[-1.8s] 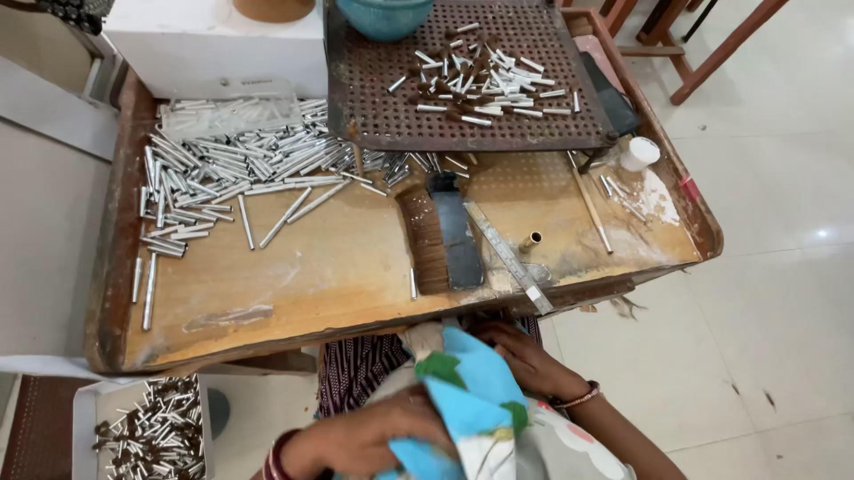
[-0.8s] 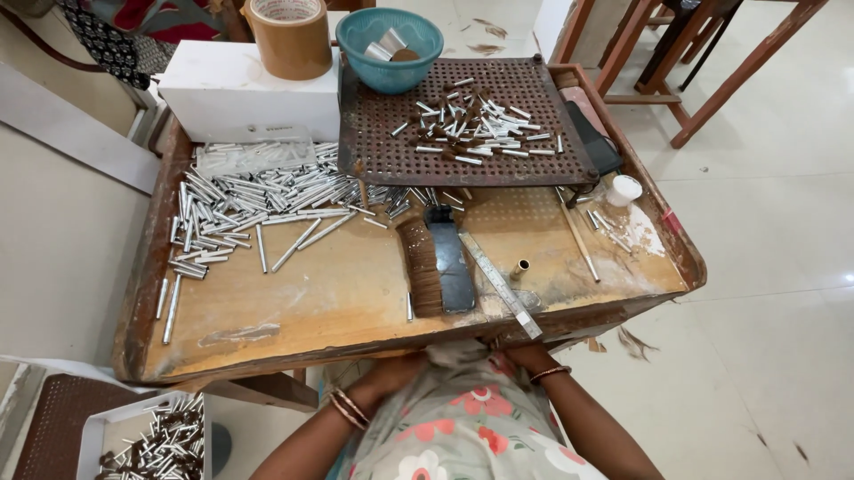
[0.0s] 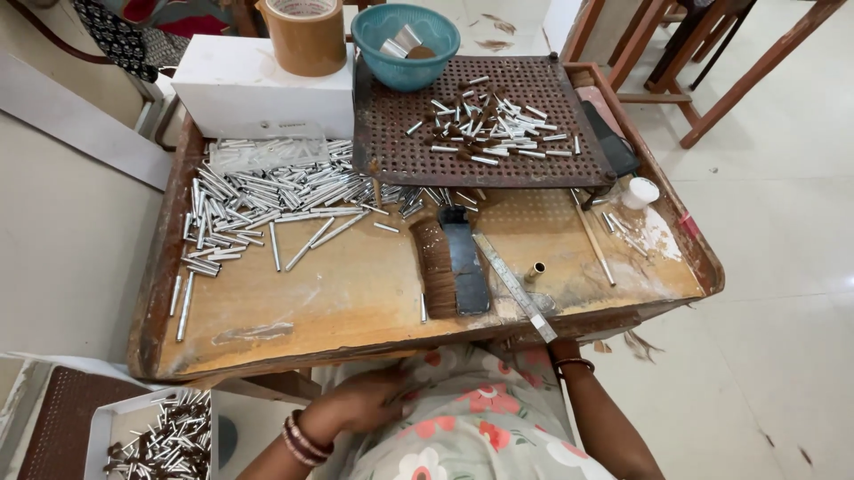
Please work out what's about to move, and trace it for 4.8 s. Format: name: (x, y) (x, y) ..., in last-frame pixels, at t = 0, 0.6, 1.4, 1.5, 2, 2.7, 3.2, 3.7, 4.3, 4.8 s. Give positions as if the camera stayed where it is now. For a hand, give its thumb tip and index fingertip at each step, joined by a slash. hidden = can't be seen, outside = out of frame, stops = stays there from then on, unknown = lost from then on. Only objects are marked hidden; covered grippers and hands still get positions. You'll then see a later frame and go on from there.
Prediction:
tuft of brown bristles: hidden hidden hidden hidden hidden hidden hidden hidden (443, 310) (474, 319)
left hand: (409, 410)/(420, 366) (372, 194)/(357, 177) (370, 233)/(356, 200) (399, 264)/(389, 228) (365, 297)/(360, 276) (453, 328)/(408, 269) (410, 333)/(415, 274) (412, 313)/(398, 280) (440, 321)/(435, 313) (469, 313)/(462, 323)
right hand: (544, 325)/(543, 312) (608, 355)/(615, 350) (677, 304)/(681, 311) (634, 312)/(645, 309) (509, 336)/(519, 321) (470, 336)/(480, 321) (500, 305)/(472, 262) (445, 313)/(444, 305) (450, 310)/(456, 308) (478, 314)/(486, 314)

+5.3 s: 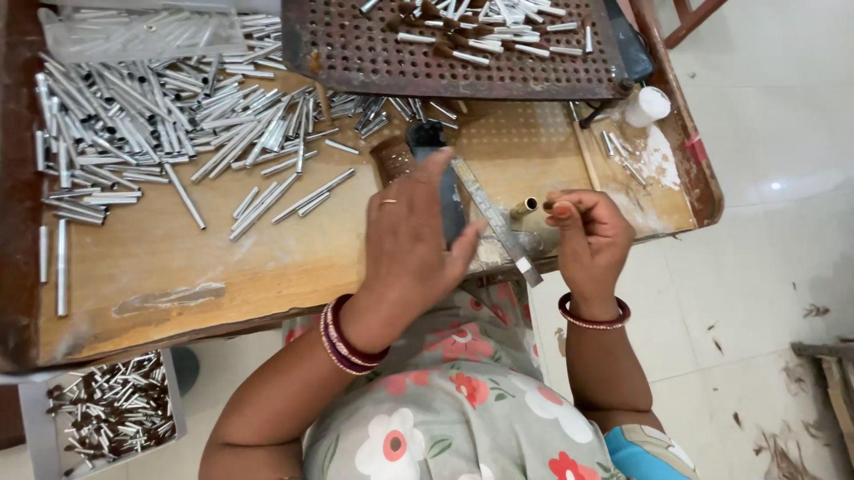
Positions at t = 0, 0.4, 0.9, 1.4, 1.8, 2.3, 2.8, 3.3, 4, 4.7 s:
short brass tube: (523, 209) (523, 209) (523, 209) (544, 216) (553, 207) (537, 214) (531, 217) (524, 209) stops
tuft of brown bristles: (550, 207) (541, 209) (532, 213) (544, 211) (553, 201) (538, 209) (532, 213) (529, 200) (536, 255) (518, 266)
left hand: (478, 220)/(446, 148) (524, 216)/(540, 152) (510, 215)/(506, 153) (336, 127)/(324, 121) (199, 219)/(297, 174) (150, 173)/(290, 163) (262, 300)/(364, 273) (450, 245)/(448, 232) (516, 251)/(512, 256) (496, 260)/(493, 267)
right hand: (567, 201)/(565, 200) (553, 199)/(550, 201) (512, 270)/(535, 200) (518, 223)/(535, 208) (528, 211)/(543, 199) (518, 221)/(536, 207) (507, 223)/(532, 215) (525, 203)/(534, 201) (546, 271)/(536, 238) (503, 288)/(505, 244)

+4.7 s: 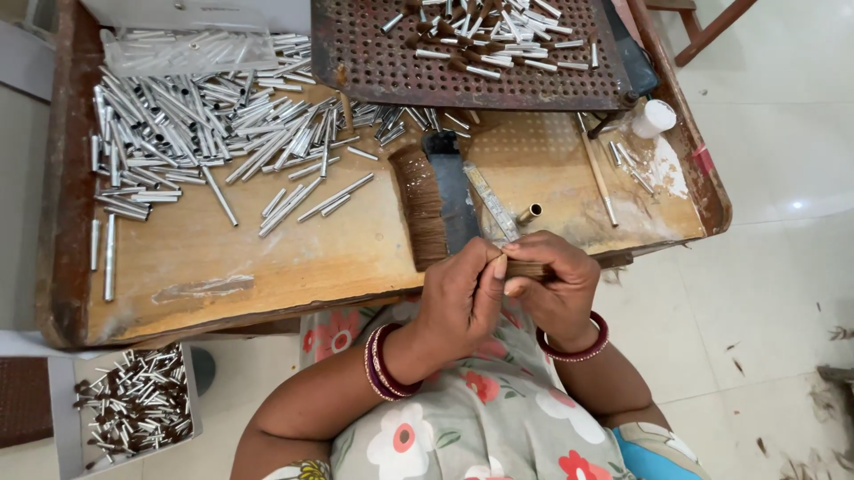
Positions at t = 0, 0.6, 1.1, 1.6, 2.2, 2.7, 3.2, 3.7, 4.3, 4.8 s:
thin wooden stick with metal tip: (598, 172) (598, 172) (598, 172) (598, 172) (598, 172) (598, 172) (598, 172) (598, 172) (518, 269) (495, 272)
small silver metal ferrule: (362, 153) hidden hidden (520, 302) (507, 276) (498, 283) (493, 285) (487, 270) (422, 234) (434, 243)
tuft of brown bristles: (524, 268) (555, 269) (561, 268) (534, 268) (524, 280) (517, 289) (517, 285) hidden hidden hidden
left hand: (503, 260)/(501, 268) (373, 176)/(377, 161) (364, 157)/(366, 147) (514, 303)/(518, 297) (494, 280)/(491, 266) (486, 288)/(487, 275) (492, 292)/(490, 279) (485, 282)/(488, 272) (425, 242)/(427, 232) (437, 250)/(439, 244)
right hand: (511, 289)/(513, 248) (559, 269)/(561, 259) (560, 270)/(564, 262) (544, 270)/(539, 264) (534, 279)/(527, 271) (505, 297)/(516, 274) (524, 352)/(516, 260) (519, 272)/(522, 259) (541, 274)/(548, 265) (521, 283)/(528, 277)

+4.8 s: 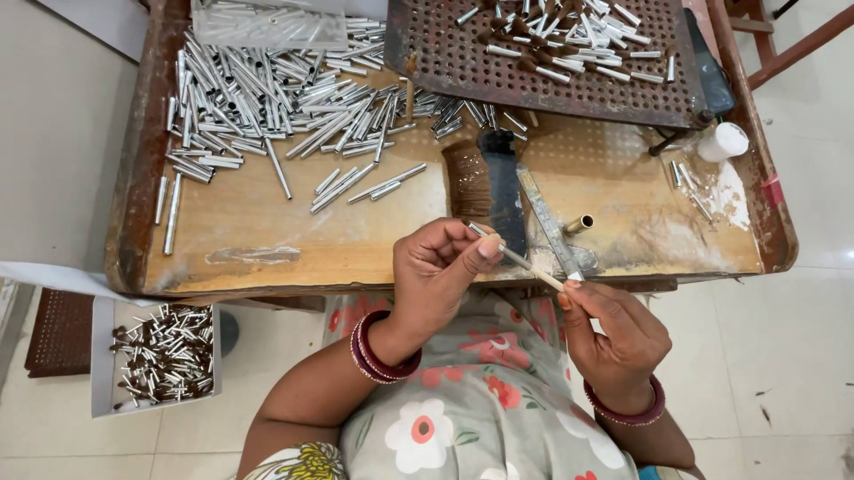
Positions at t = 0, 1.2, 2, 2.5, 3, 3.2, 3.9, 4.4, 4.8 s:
thin wooden stick with metal tip: (540, 275) (606, 203) stops
small silver metal ferrule: (486, 236) (540, 304) (557, 311) (586, 315) (587, 313) (560, 313) hidden hidden hidden
tuft of brown bristles: hidden (524, 292) (549, 292) (577, 299) (579, 294) (556, 296) hidden hidden hidden
left hand: (485, 244)/(488, 239) (521, 276)/(525, 280) (550, 314)/(545, 308) (533, 350)/(528, 327) (555, 322)/(550, 311) (564, 319)/(554, 323) (472, 268)/(462, 200) (446, 245)/(411, 190) (461, 266)/(457, 242)
right hand: (566, 290)/(575, 284) (543, 319)/(549, 309) (558, 335)/(574, 318) (596, 323)/(596, 315) (592, 322)/(606, 318) (555, 338)/(566, 335) (553, 192)/(565, 169) (482, 268)/(484, 255) (472, 253)/(476, 247)

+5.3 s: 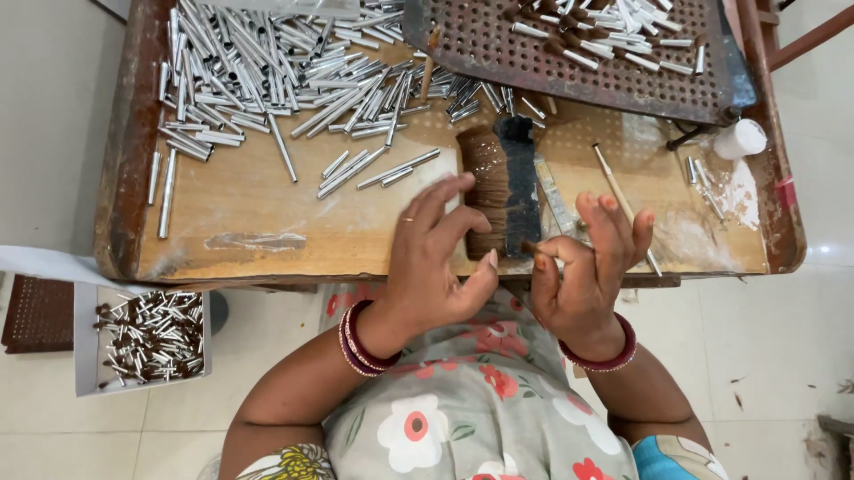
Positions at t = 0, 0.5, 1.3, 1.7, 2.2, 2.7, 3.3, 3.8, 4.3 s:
short brass tube: (600, 213) (600, 213) (600, 213) (600, 213) (632, 227) (632, 219) (623, 214) (613, 214) (613, 214)
tuft of brown bristles: (531, 248) (570, 260) (608, 218) (620, 202) (632, 221) (631, 211) (616, 210) (606, 206) (615, 258)
left hand: (489, 258)/(480, 231) (571, 268)/(563, 276) (582, 228)/(621, 168) (564, 204)/(571, 136) (477, 185)/(463, 193) (474, 186)/(461, 187) (455, 191)/(442, 190) (464, 191)/(453, 186) (600, 249)/(598, 243)
right hand: (545, 250)/(552, 239) (565, 269)/(572, 260) (610, 217)/(611, 213) (589, 242)/(661, 174) (607, 224)/(626, 212) (598, 214)/(622, 208) (585, 216)/(611, 213) (606, 199)/(616, 198) (655, 261)/(644, 254)

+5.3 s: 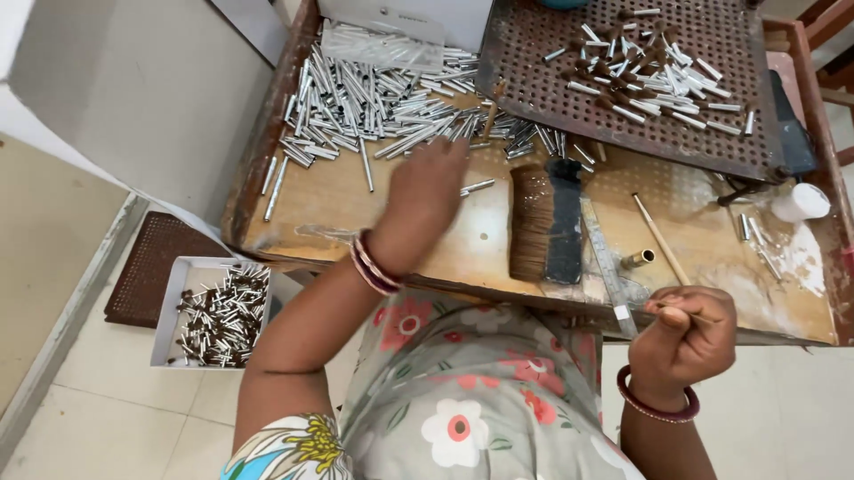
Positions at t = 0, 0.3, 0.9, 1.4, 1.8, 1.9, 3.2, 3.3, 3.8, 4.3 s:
small silver metal ferrule: hidden hidden hidden hidden (605, 322) (599, 304) (579, 300) (580, 301) (579, 302) (518, 243)
tuft of brown bristles: (687, 315) (691, 312) (690, 313) (660, 311) (641, 308) (616, 315) (604, 311) (606, 310) (595, 324) hidden
left hand: (448, 173)/(458, 154) (406, 172)/(414, 168) (396, 172)/(404, 168) (540, 273)/(594, 257) (588, 342)/(594, 328) (576, 312)/(586, 301) (570, 308)/(567, 296) (571, 310)/(568, 297) (577, 316)/(579, 304) (520, 253)/(523, 250)
right hand: (671, 309)/(668, 306) (681, 306)/(679, 303) (678, 308)/(678, 304) (649, 299)/(653, 296) (642, 308)/(640, 298) (632, 309)/(627, 302) (596, 342)/(619, 297) (595, 369)/(628, 291) (595, 336)/(601, 317) (675, 258)/(684, 264)

